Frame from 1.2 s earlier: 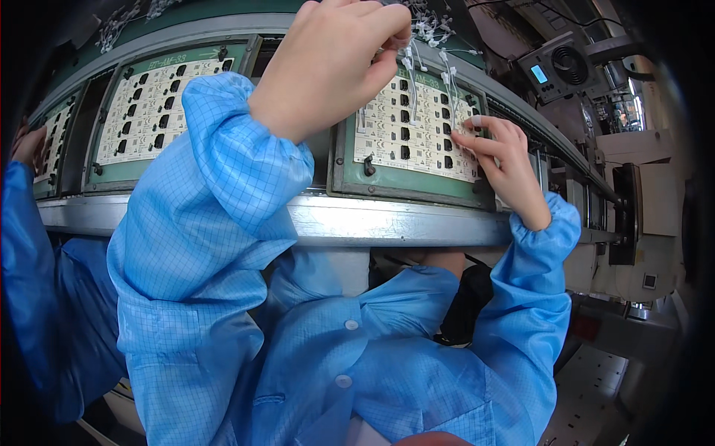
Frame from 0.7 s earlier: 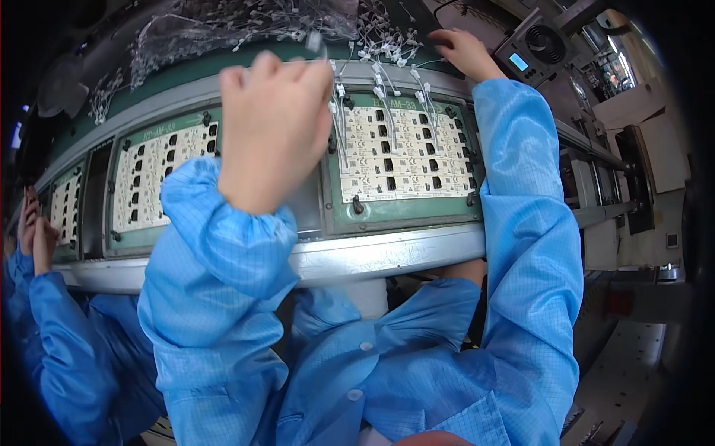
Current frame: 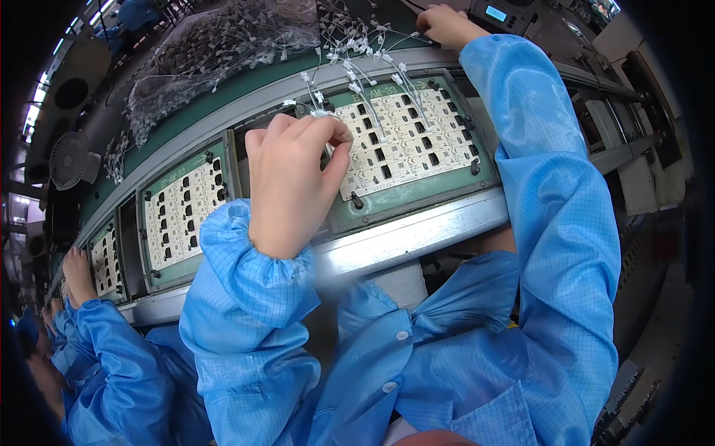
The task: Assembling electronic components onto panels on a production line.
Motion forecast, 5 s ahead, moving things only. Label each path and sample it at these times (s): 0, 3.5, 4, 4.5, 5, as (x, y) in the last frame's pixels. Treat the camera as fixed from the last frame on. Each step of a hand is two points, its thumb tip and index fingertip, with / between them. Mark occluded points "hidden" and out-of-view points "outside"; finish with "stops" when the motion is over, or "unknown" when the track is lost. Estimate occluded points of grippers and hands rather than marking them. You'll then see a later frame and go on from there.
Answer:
curved grey wire with white connector: (332, 118) (345, 156) stops
grey wire with white connector: hidden hidden hidden (454, 35) (427, 92)
left hand: (342, 147)/(340, 143) (325, 199)/(334, 190) (331, 203)/(337, 197) (359, 72)/(359, 62) (296, 54)/(297, 45)

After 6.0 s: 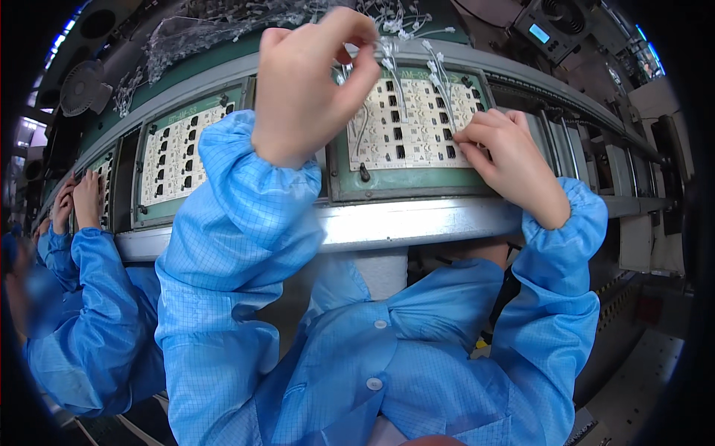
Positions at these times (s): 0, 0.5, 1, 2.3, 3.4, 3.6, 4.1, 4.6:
grey wire with white connector: (447, 95) hidden hidden (471, 117) stops
grey wire with white connector: (377, 47) (297, 9) (321, 2) (400, 98) (398, 93) (402, 92) (400, 96) (407, 96)
left hand: (368, 49)/(372, 39) (289, 14)/(281, 6) (298, 9)/(292, 2) (400, 136)/(399, 132) (403, 138)/(405, 134) stops
right hand: (468, 142)/(466, 137) (359, 46)/(351, 38) (367, 42)/(360, 38) (512, 2)/outside (508, 17)/(499, 15) (505, 18)/(496, 17) (510, 17)/(500, 17) (512, 18)/(503, 17)

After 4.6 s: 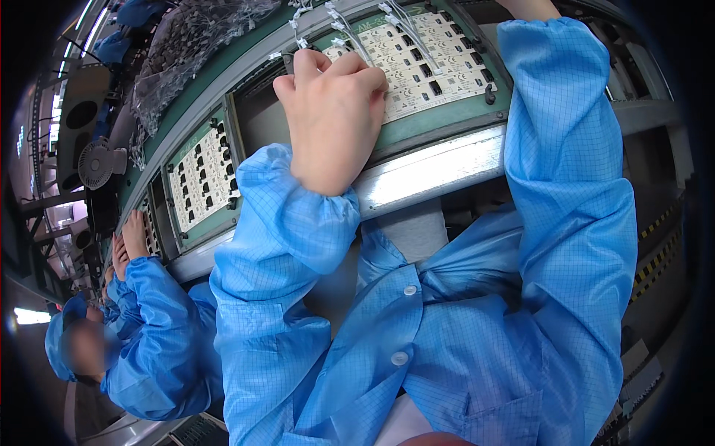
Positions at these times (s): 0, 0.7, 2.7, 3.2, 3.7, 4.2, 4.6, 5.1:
grey wire with white connector: (355, 51) hidden hidden hidden hidden hidden (391, 57) (391, 57)
grey wire with white connector: hidden hidden hidden hidden hidden hidden (468, 24) (441, 54)
left hand: (373, 94)/(377, 90) (381, 82)/(384, 76) (384, 62)/(389, 57) (374, 69)/(377, 68) (380, 84)/(377, 76) (393, 103)/(392, 93) (281, 18)/(286, 9) outside
right hand: outside outside (466, 28)/(463, 23) (446, 78)/(444, 69) (430, 102)/(428, 94) (455, 55)/(451, 45) (516, 53)/(514, 44) (475, 86)/(471, 79)

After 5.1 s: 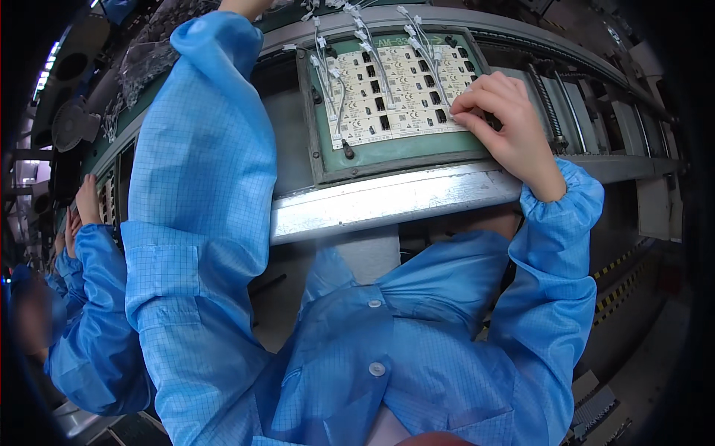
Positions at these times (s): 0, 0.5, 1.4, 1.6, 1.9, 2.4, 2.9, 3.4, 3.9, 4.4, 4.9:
grey wire with white connector: hidden hidden (310, 64) (361, 65) (360, 68) (358, 72) (358, 69) (365, 70) hidden hidden hidden
left hand: outside outside (342, 63)/(333, 46) (372, 71)/(369, 57) (385, 115)/(391, 106) (376, 120)/(372, 118) (379, 122)/(375, 117) (391, 136)/(383, 130) (430, 45)/(388, 26) (416, 44)/(404, 30) (419, 37)/(409, 25)
right hand: (462, 116)/(460, 110) (464, 128)/(465, 125) (424, 116)/(392, 105) (429, 113)/(397, 101) (453, 100)/(425, 89) (499, 95)/(489, 88) (506, 95)/(496, 91) (499, 85)/(489, 83) (406, 13)/(377, 4) (447, 15)/(438, 12) (448, 24)/(444, 22)

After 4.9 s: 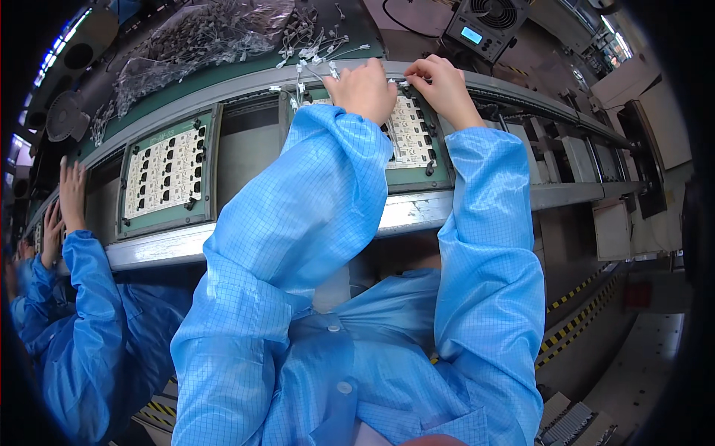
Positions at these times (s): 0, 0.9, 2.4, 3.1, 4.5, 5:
left hand: (385, 89)/(378, 78) (390, 96)/(377, 82) (350, 73)/(329, 57) (362, 83)/(372, 78) (298, 76)/(289, 76) (281, 79)/(268, 76)
right hand: (410, 78)/(408, 77) (415, 77)/(390, 60) (404, 83)/(405, 76) (404, 92)/(396, 87) (399, 74)/(399, 70) (323, 70)/(322, 66)

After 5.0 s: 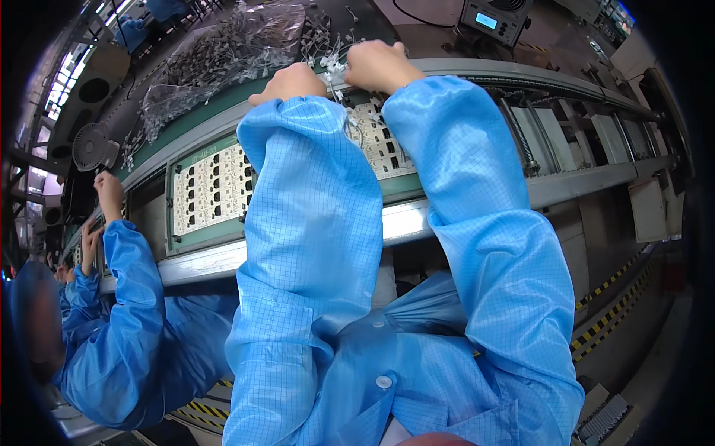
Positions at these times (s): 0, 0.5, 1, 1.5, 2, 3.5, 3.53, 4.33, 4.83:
left hand: (314, 88)/(300, 86) (323, 89)/(299, 91) (334, 89)/(316, 86) (339, 79)/(332, 78) (342, 85)/(332, 78) (342, 109)/(327, 98) (342, 109)/(328, 97) (352, 88)/(360, 86) (330, 76)/(330, 69)
right hand: (354, 75)/(352, 71) (376, 63)/(375, 61) (366, 75)/(363, 76) (369, 71)/(360, 69) (354, 74)/(342, 68) (374, 82)/(368, 82) (376, 80)/(369, 80) (367, 84)/(376, 81) (373, 81)/(373, 79)

